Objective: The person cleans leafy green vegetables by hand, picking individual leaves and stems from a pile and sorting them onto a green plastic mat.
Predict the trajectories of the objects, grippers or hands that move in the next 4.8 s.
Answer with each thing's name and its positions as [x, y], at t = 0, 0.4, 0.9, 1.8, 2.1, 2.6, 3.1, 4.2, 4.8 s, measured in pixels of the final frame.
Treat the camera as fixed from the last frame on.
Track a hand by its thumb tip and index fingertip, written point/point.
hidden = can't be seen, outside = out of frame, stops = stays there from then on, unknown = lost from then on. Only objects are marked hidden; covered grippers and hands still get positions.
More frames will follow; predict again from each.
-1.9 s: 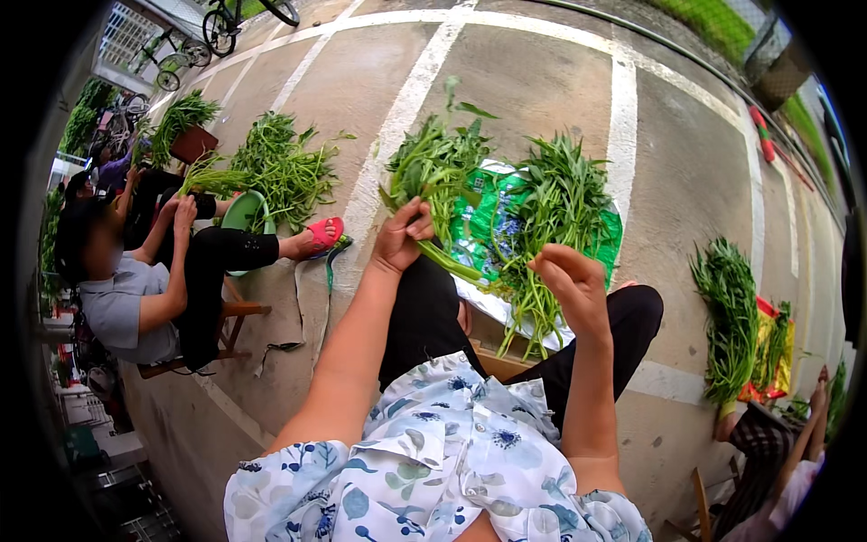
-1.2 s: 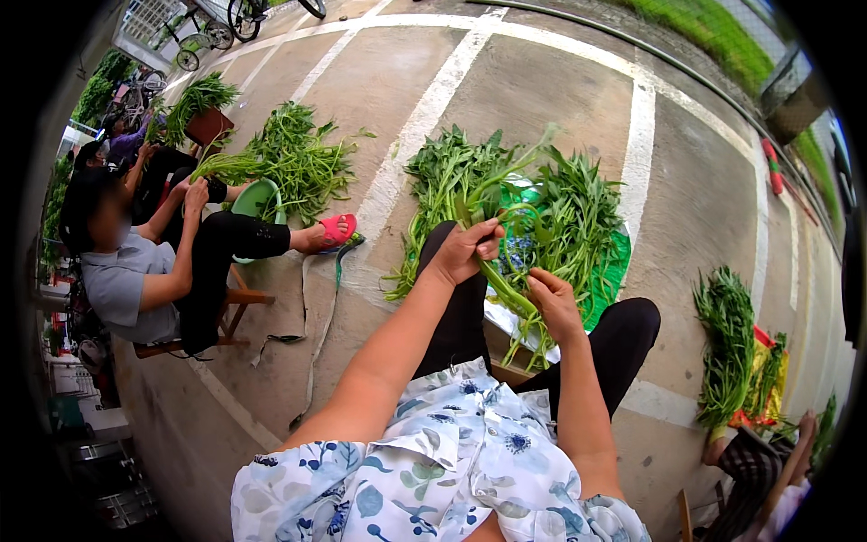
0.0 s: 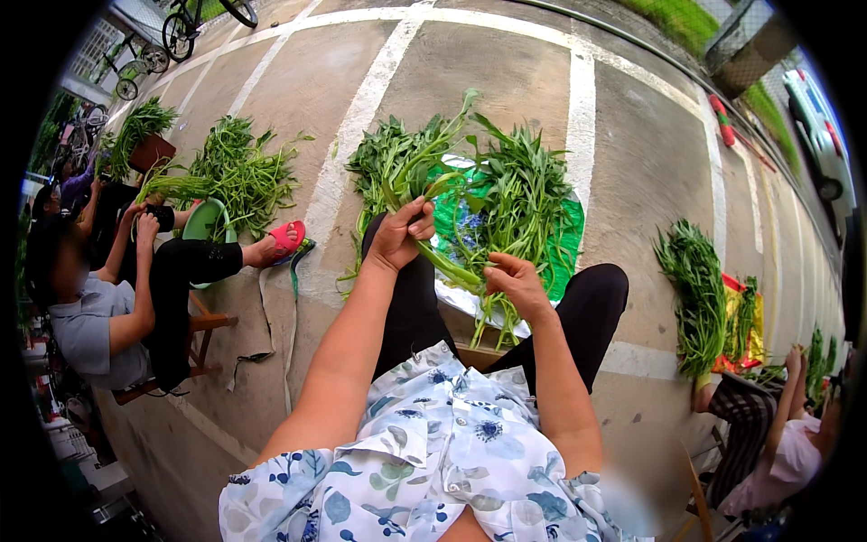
bunch of water spinach stems: [410, 203] [412, 203] [409, 202] [417, 202] [422, 205] [453, 207] [492, 182] [507, 232] [516, 257]
left hand: [418, 199]/[425, 206] [408, 198]/[415, 206] [407, 197]/[414, 204] [427, 207]/[433, 206] [431, 209]/[440, 207] [454, 209]/[458, 213] [492, 169]/[478, 191] [513, 247]/[513, 243] [524, 273]/[521, 256]
right hand: [487, 271]/[487, 256] [485, 272]/[483, 258] [493, 261]/[493, 250] [497, 254]/[491, 247] [498, 253]/[494, 246] [503, 246]/[496, 246] [514, 237]/[506, 242] [527, 245]/[522, 238] [538, 250]/[535, 234]

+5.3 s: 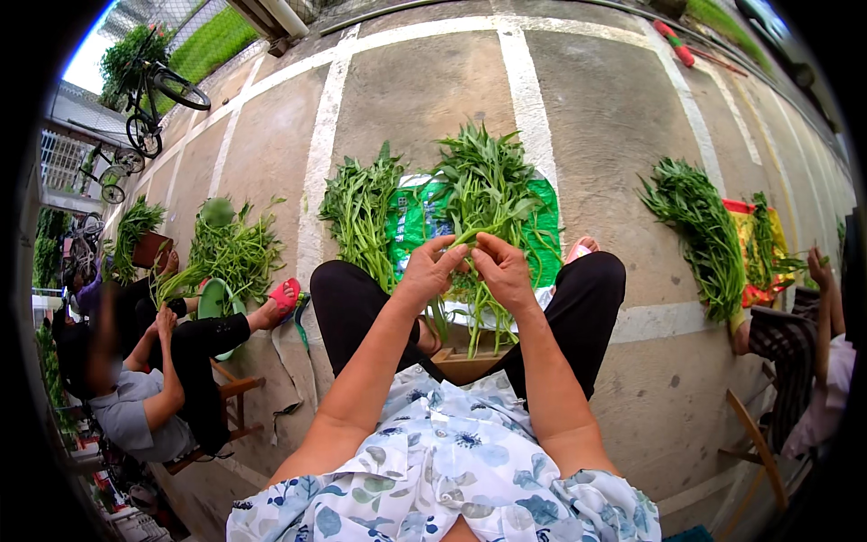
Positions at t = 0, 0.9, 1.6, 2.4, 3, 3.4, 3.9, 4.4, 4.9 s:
bunch of water spinach stems: [461, 247] [439, 241] [439, 249] [441, 251] [446, 253] [424, 257] [420, 248] stops
left hand: [463, 248]/[463, 245] [452, 250]/[448, 247] [456, 257]/[451, 249] [460, 259]/[455, 256] [461, 265]/[456, 257] [436, 262]/[431, 261] [431, 252]/[426, 253] stops
right hand: [476, 251]/[474, 237] [476, 250]/[480, 233] [464, 265]/[458, 248] [465, 269]/[460, 251] [466, 271]/[460, 248] [458, 284]/[446, 273] [475, 265]/[466, 258] [466, 279]/[461, 272] [464, 277]/[459, 268]

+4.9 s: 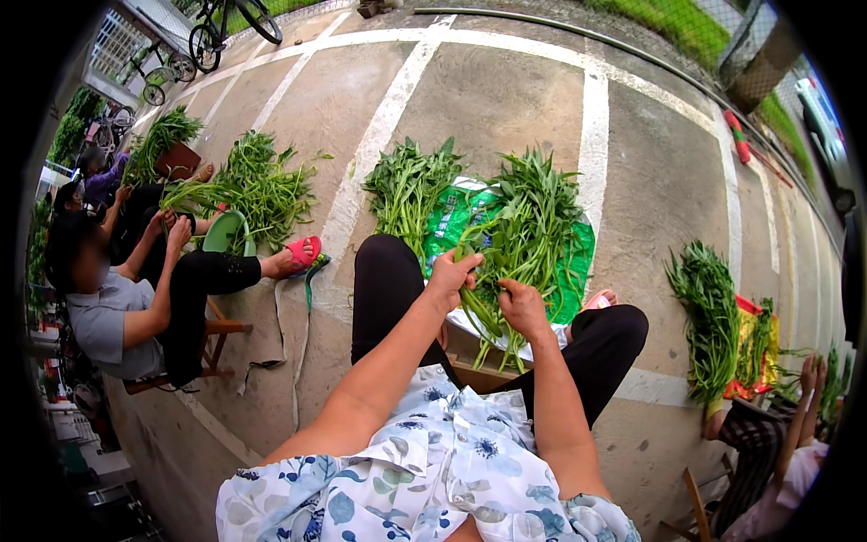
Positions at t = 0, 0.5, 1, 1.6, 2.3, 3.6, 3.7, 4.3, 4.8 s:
bunch of water spinach stems: [466, 251] [461, 246] [426, 196] [467, 247] [477, 253] [484, 246] [484, 246] [480, 250] [479, 270]
left hand: [479, 255]/[474, 255] [473, 250]/[470, 250] [449, 201]/[443, 200] [475, 253]/[472, 253] [487, 249]/[487, 250] [497, 247]/[503, 252] [497, 247]/[502, 254] [491, 255]/[490, 252] [498, 268]/[492, 270]
right hand: [505, 293]/[502, 283] [506, 293]/[502, 283] [514, 290]/[510, 281] [518, 273]/[516, 268] [511, 281]/[513, 273] [505, 262]/[504, 256] [505, 261]/[502, 259] [512, 272]/[506, 281] [501, 279]/[496, 280]

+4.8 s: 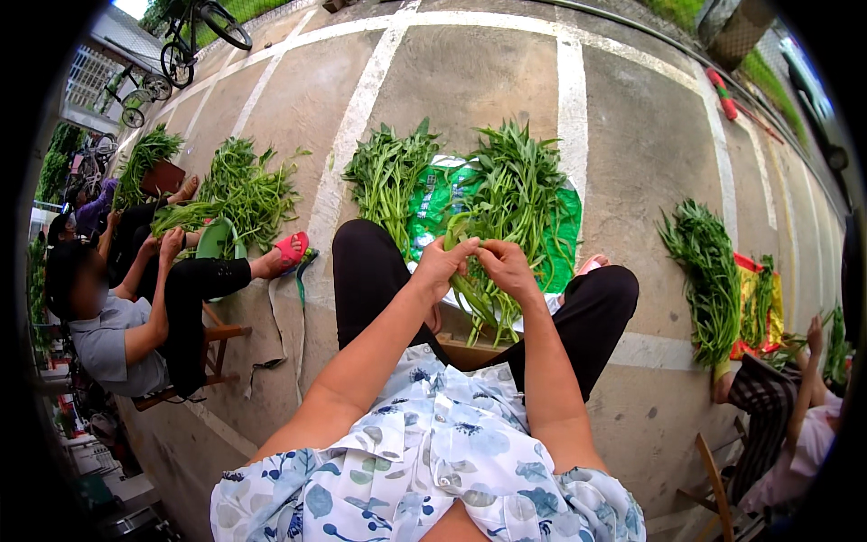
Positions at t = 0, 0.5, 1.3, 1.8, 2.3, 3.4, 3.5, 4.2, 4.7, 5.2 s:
right hand: [479, 250]/[475, 253] [481, 259]/[482, 257] [474, 255]/[483, 232] [481, 254]/[484, 230] [496, 243]/[494, 231] [487, 253]/[491, 229] [488, 253]/[491, 229] [488, 253]/[487, 245] [477, 257]/[474, 251] [491, 258]/[490, 254]

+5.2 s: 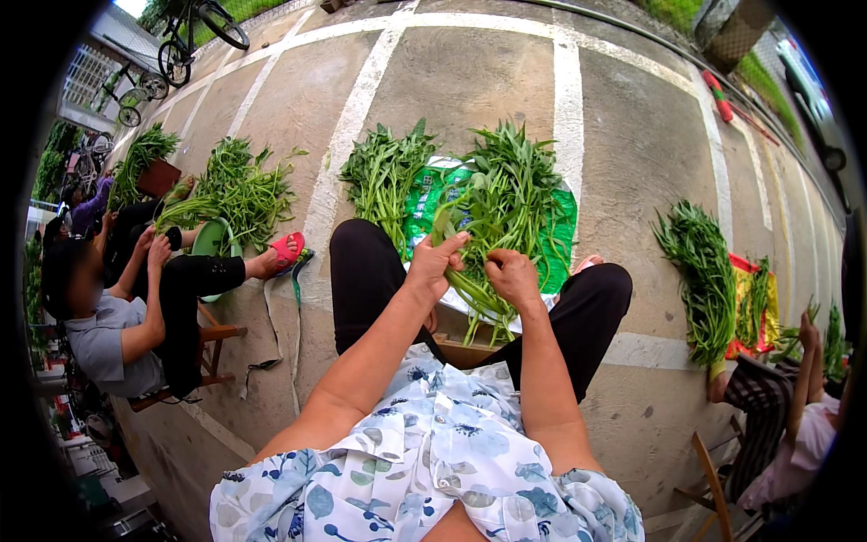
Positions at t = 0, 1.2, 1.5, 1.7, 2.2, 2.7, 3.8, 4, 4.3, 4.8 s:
left hand: [465, 234]/[459, 233] [466, 235]/[459, 233] [457, 230]/[450, 228] [459, 232]/[453, 229] [471, 238]/[467, 233] [463, 234]/[459, 232] [449, 226]/[446, 228] [449, 225]/[447, 228] [467, 234]/[467, 233] [464, 235]/[461, 235]
right hand: [488, 258]/[487, 254] [481, 252]/[477, 256] [485, 250]/[484, 247] [489, 240]/[483, 242] [491, 234]/[486, 245] [498, 236]/[499, 225] [507, 230]/[502, 233] [484, 237]/[478, 250] [476, 238]/[463, 247] [489, 239]/[482, 242]

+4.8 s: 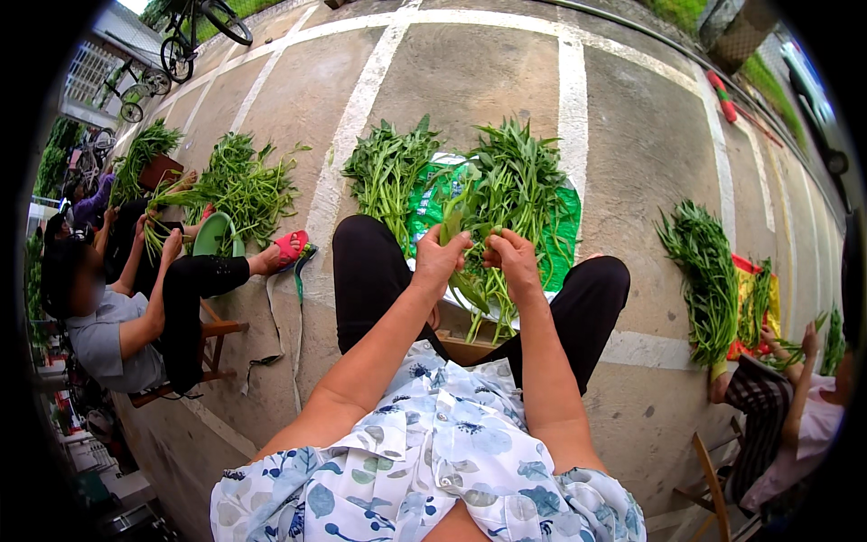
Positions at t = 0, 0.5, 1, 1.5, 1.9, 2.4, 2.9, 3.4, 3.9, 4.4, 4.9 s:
right hand: [493, 236]/[486, 239] [480, 253]/[480, 255] [476, 256]/[478, 237] [476, 255]/[476, 235] [478, 252]/[481, 230] [481, 251]/[485, 230] [481, 254]/[487, 230] [481, 255]/[487, 229] [475, 252]/[480, 231] [479, 254]/[485, 229] [484, 242]/[490, 228]

